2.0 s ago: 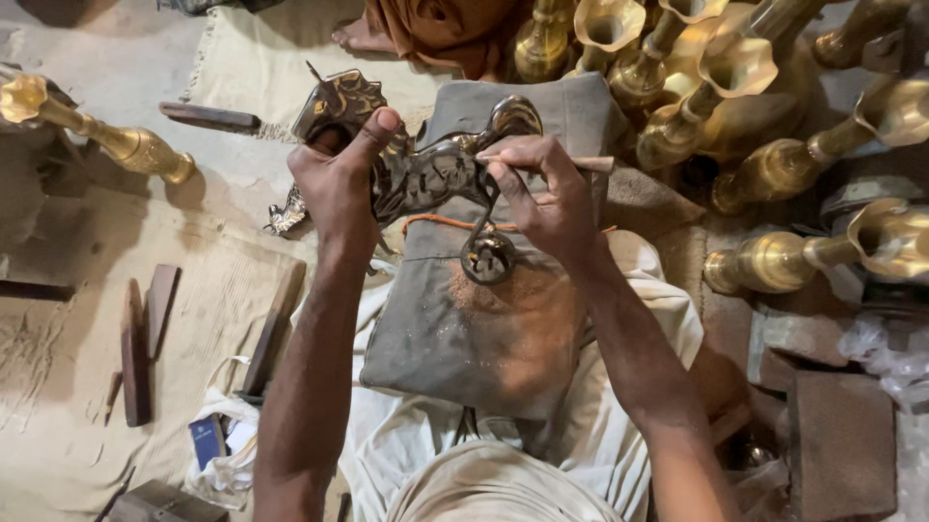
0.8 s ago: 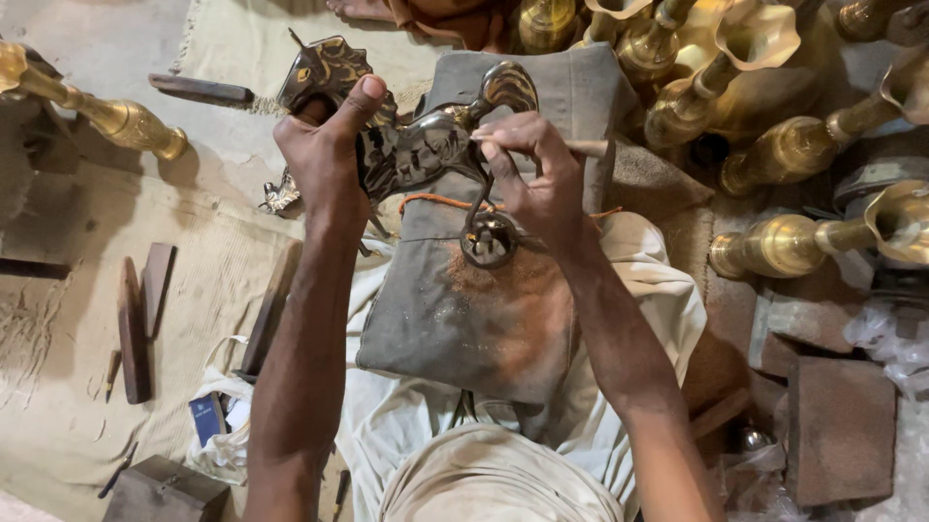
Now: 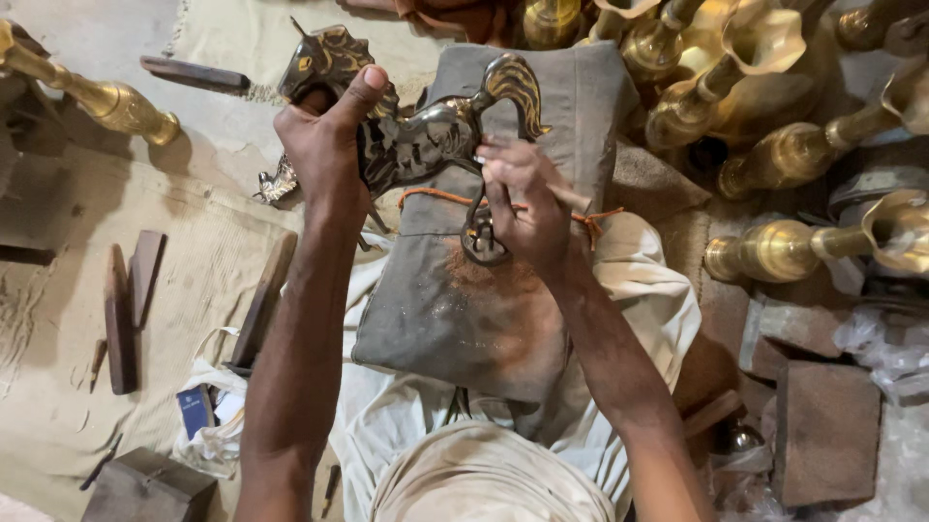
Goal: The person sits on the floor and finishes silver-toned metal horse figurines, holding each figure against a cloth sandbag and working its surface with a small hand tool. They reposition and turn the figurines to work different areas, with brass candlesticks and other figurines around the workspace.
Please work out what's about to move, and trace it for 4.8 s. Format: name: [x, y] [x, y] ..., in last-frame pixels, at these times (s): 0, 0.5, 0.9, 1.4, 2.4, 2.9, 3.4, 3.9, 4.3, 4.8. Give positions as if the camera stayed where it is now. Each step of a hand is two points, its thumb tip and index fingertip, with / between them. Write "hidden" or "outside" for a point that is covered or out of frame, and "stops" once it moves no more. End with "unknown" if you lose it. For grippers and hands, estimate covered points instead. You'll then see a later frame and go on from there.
dark metal horse figurine with gold mane and ball: [415, 145] [414, 148] [454, 203] [487, 307] [503, 324] [504, 325] [504, 324] [497, 325] [489, 321] [483, 313]
small wooden-handled engraving tool: [537, 183] [548, 188] [585, 210] [635, 362] [606, 303] [608, 301] [607, 299] [605, 303] [605, 310] [607, 322]
left hand: [374, 77]/[363, 71] [380, 87]/[367, 80] [440, 215]/[425, 183] [480, 348]/[488, 323] [524, 389]/[522, 353] [524, 389]/[523, 352] [522, 388]/[519, 352] [517, 388]/[514, 353] [517, 385]/[505, 348] [512, 386]/[495, 340]
right hand: [483, 169]/[495, 165] [494, 180]/[504, 175] [562, 215]/[586, 213] [597, 359]/[616, 353] [556, 282]/[569, 283] [558, 298]/[570, 298] [558, 309]/[566, 300] [553, 318]/[561, 312] [552, 320]/[560, 319] [547, 325]/[560, 323]

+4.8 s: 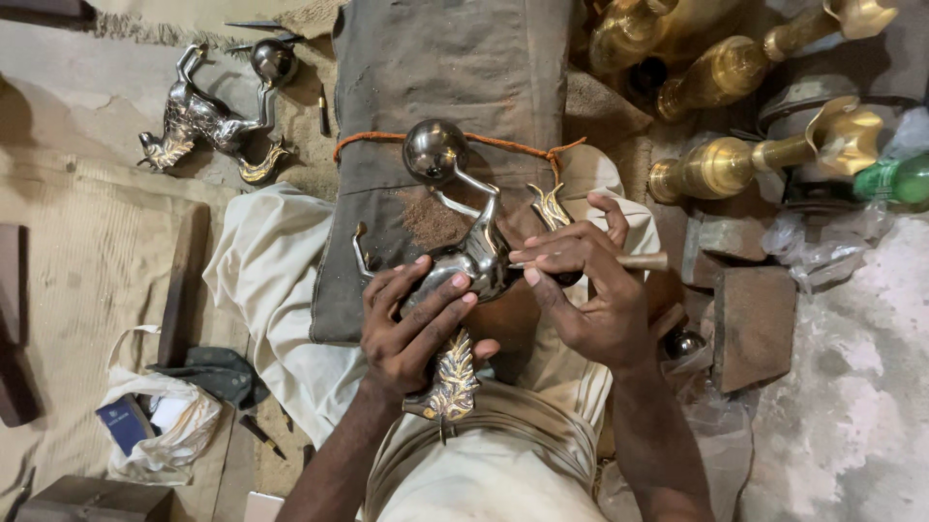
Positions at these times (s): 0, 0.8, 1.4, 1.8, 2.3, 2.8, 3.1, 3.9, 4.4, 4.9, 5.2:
dark metal horse figurine with gold mane and ball: [453, 270] [453, 270] [474, 285] [476, 287] [471, 284] [469, 284] [464, 281] [454, 272] [450, 269] [441, 264] [425, 259]
small wooden-handled engraving tool: [589, 262] [596, 286] [577, 254] [576, 245] [579, 248] [580, 249] [585, 261] [589, 257] [592, 269] [589, 271] [673, 301]
left hand: [494, 340]/[471, 297] [494, 345]/[468, 299] [495, 340]/[497, 311] [500, 343]/[497, 312] [498, 342]/[496, 312] [494, 343]/[490, 311] [497, 344]/[483, 311] [497, 336]/[475, 297] [494, 335]/[464, 289] [490, 333]/[452, 279] [460, 319]/[406, 257]
right hand: [526, 274]/[541, 270] [534, 291]/[552, 292] [529, 262]/[537, 253] [529, 257]/[536, 250] [530, 272]/[537, 263] [531, 278]/[539, 267] [536, 287]/[543, 276] [526, 271]/[550, 260] [527, 279]/[551, 274] [523, 278]/[546, 272] [568, 363]/[598, 315]

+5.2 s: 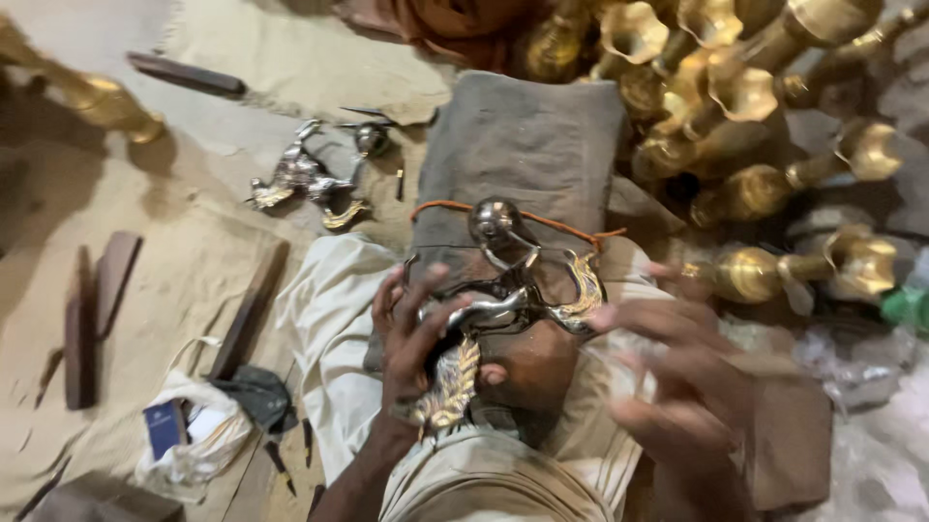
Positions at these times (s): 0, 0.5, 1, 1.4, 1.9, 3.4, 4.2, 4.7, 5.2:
dark metal horse figurine with gold mane and ball: [479, 307] [447, 306] [447, 292] [456, 265] [468, 263] stops
small wooden-handled engraving tool: [697, 352] [650, 316] [617, 290] [598, 275] [551, 239] [551, 231] [546, 232] [552, 243] [559, 268]
left hand: [501, 365]/[463, 303] [458, 393]/[372, 274] [396, 333]/[390, 282] [403, 282]/[409, 244] [432, 281]/[428, 239] [430, 280]/[426, 238] [426, 280]/[423, 241] stops
right hand: [604, 399]/[634, 356] [742, 481]/[820, 440] [710, 379]/[759, 331] [557, 276]/[563, 262] [511, 233]/[517, 227] [506, 230]/[522, 228] [503, 245]/[517, 239] [509, 260]/[522, 254] [515, 278]/[528, 273]

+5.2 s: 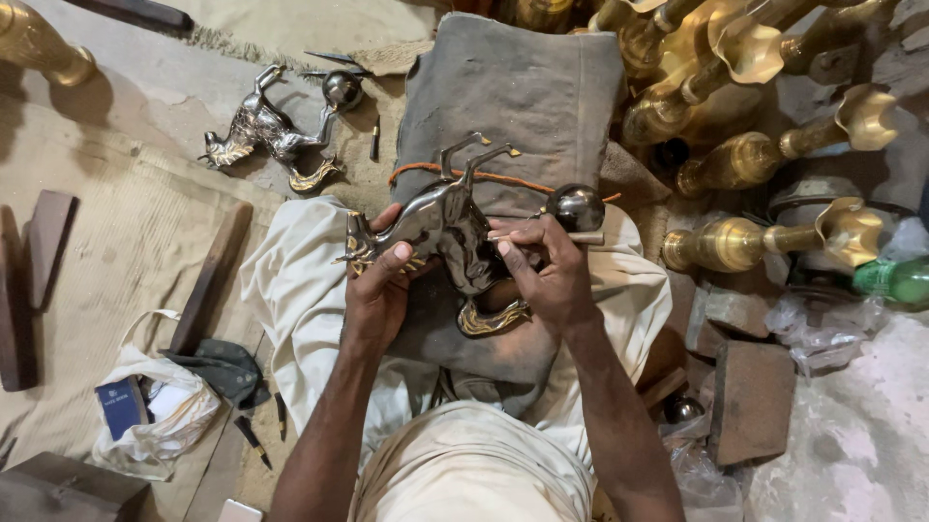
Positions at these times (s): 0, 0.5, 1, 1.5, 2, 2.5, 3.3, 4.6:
small wooden-handled engraving tool: [549, 238] [549, 245] [558, 247] [567, 263] [560, 265] [535, 199] [531, 196] [548, 246]
right hand: [502, 248]/[516, 243] [507, 260]/[518, 256] [516, 271]/[520, 264] [529, 289]/[534, 277] [538, 295]/[538, 280] [491, 202]/[509, 191] [487, 206]/[502, 197] [503, 258]/[516, 249]

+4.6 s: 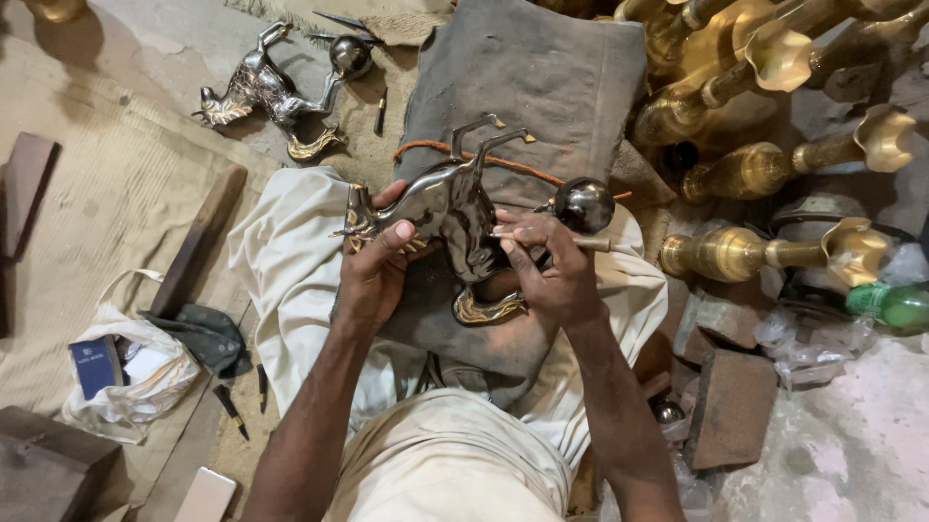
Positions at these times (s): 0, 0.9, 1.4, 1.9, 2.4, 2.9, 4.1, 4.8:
dark metal horse figurine with gold mane and ball: [454, 213] [457, 214] [461, 210] [468, 132] [493, 185] [501, 196] [502, 204] [473, 222]
small wooden-handled engraving tool: [552, 239] [562, 250] [560, 238] [538, 252] [500, 289] [643, 223] [672, 175] [623, 194]
left hand: [405, 229]/[402, 184] [402, 226]/[399, 183] [407, 217]/[403, 183] [427, 47]/outside [554, 113]/[551, 51] [551, 102]/[557, 87] [545, 101]/[513, 96] [494, 151]/[458, 108]
right hand: [504, 247]/[519, 240] [519, 267]/[529, 260] [521, 260]/[524, 246] [493, 279]/[501, 261] [456, 302]/[465, 286] [595, 229]/[629, 217] [613, 170]/[653, 165] [557, 199]/[594, 188]

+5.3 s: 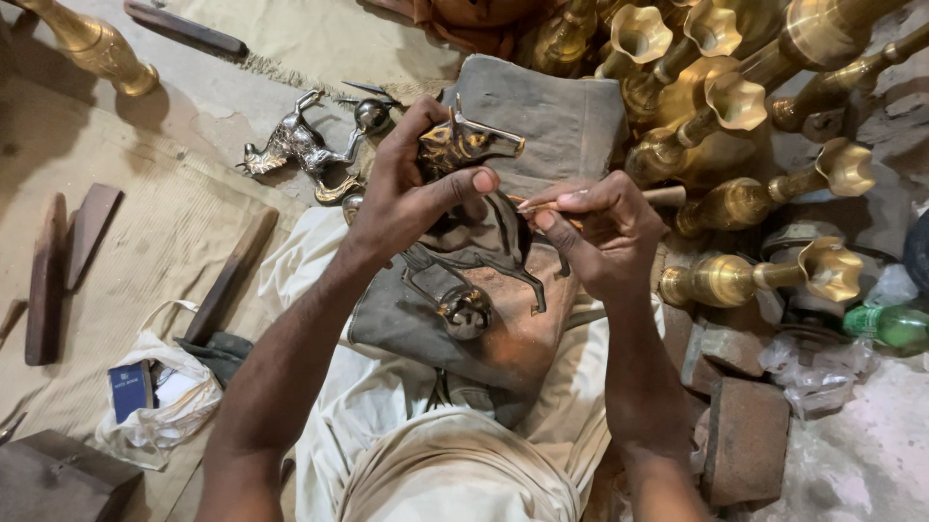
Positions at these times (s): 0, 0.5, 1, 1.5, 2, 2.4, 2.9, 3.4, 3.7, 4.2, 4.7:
small wooden-handled engraving tool: [602, 203] [604, 251] [596, 282] [603, 290] [618, 261] [625, 213] [623, 199] [622, 242] [611, 275] [602, 293] [592, 323]
left hand: [489, 176]/[460, 144] [484, 177]/[451, 137] [483, 171]/[451, 132] [498, 168]/[469, 131] [518, 165]/[492, 133] [522, 167]/[495, 136] [518, 168]/[493, 137] [519, 166]/[489, 135] [519, 165]/[489, 131] [516, 162]/[488, 129] [530, 165]/[490, 129]
right hand: [546, 216]/[571, 204] [545, 247]/[568, 242] [537, 269]/[561, 267] [539, 283]/[553, 280] [562, 272]/[572, 262] [562, 218]/[592, 205] [562, 214]/[585, 198] [561, 237]/[584, 234] [555, 258]/[579, 258] [544, 266]/[565, 270] [535, 283]/[554, 294]

